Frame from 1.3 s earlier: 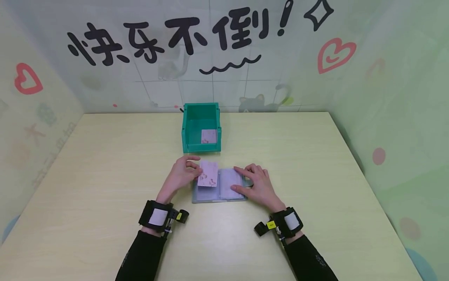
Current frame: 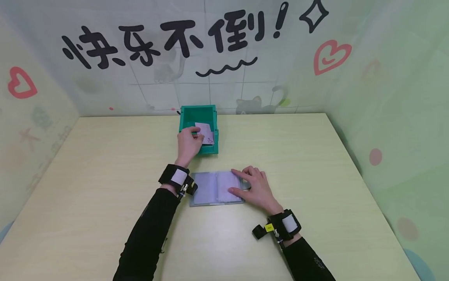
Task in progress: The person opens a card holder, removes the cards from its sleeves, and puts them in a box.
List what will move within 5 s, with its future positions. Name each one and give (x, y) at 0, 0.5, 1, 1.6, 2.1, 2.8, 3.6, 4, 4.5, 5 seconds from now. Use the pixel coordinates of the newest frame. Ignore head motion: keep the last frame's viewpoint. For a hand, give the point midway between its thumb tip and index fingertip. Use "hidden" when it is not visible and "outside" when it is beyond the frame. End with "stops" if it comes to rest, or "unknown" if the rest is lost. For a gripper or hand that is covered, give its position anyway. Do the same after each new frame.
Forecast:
left hand: (200, 132) (202, 142) (204, 145) (206, 161) (205, 178) (203, 176) (201, 177) (198, 174) (197, 173) (212, 178)

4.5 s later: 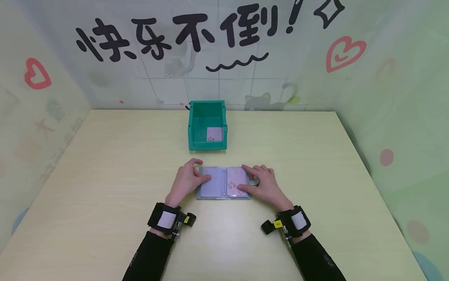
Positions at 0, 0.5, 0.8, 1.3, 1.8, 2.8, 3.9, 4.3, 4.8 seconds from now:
pink patterned card: (236, 182) (236, 182) (235, 181) (235, 181) (235, 181) (230, 181) (213, 174) (212, 162) (212, 142)
left hand: (205, 168) (220, 174) (222, 175) (222, 174) (223, 175) (221, 172) (207, 165) (205, 155) (204, 138)

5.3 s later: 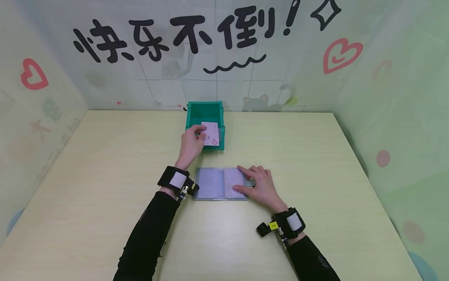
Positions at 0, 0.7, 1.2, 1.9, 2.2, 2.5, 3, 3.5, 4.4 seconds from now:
left hand: (204, 131) (206, 132) (210, 141) (209, 140) (209, 152) (210, 169) (210, 173) stops
right hand: (233, 176) (233, 177) (233, 177) (233, 176) (233, 175) (232, 174) (234, 173) (234, 177) (221, 182)

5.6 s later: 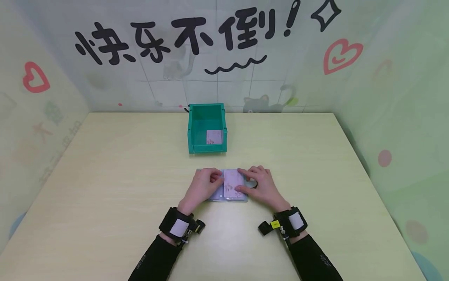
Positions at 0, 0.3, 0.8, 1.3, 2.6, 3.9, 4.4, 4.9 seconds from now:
pink patterned card: (233, 183) (232, 184) (233, 183) (232, 183) (221, 182) (207, 144) (212, 134) (214, 132)
left hand: (220, 176) (221, 176) (221, 176) (221, 175) (212, 176) (200, 138) (203, 129) (208, 129)

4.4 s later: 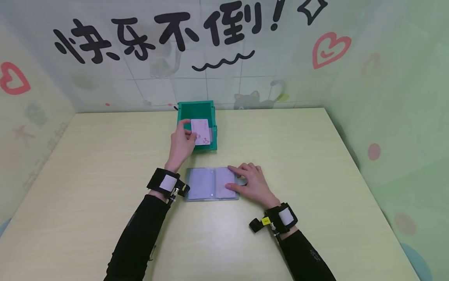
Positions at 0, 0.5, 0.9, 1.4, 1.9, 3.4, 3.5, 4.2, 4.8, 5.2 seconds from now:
left hand: (192, 127) (197, 127) (200, 131) (201, 140) (202, 139) (209, 175) (210, 175) (210, 176) stops

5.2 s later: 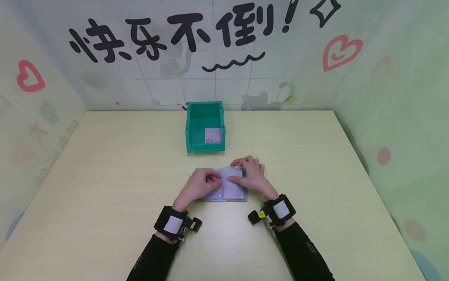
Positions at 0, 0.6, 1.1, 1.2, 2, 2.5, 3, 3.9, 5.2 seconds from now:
pink patterned card: hidden hidden (233, 183) (233, 183) (233, 183) (233, 183) (231, 183) (229, 183) (219, 182)
left hand: (218, 179) (218, 176) (212, 174) (211, 173) (204, 172) (214, 177) (219, 176) (219, 176) (211, 174)
right hand: (228, 171) (231, 175) (223, 183) (222, 183) (232, 179) (233, 177) stops

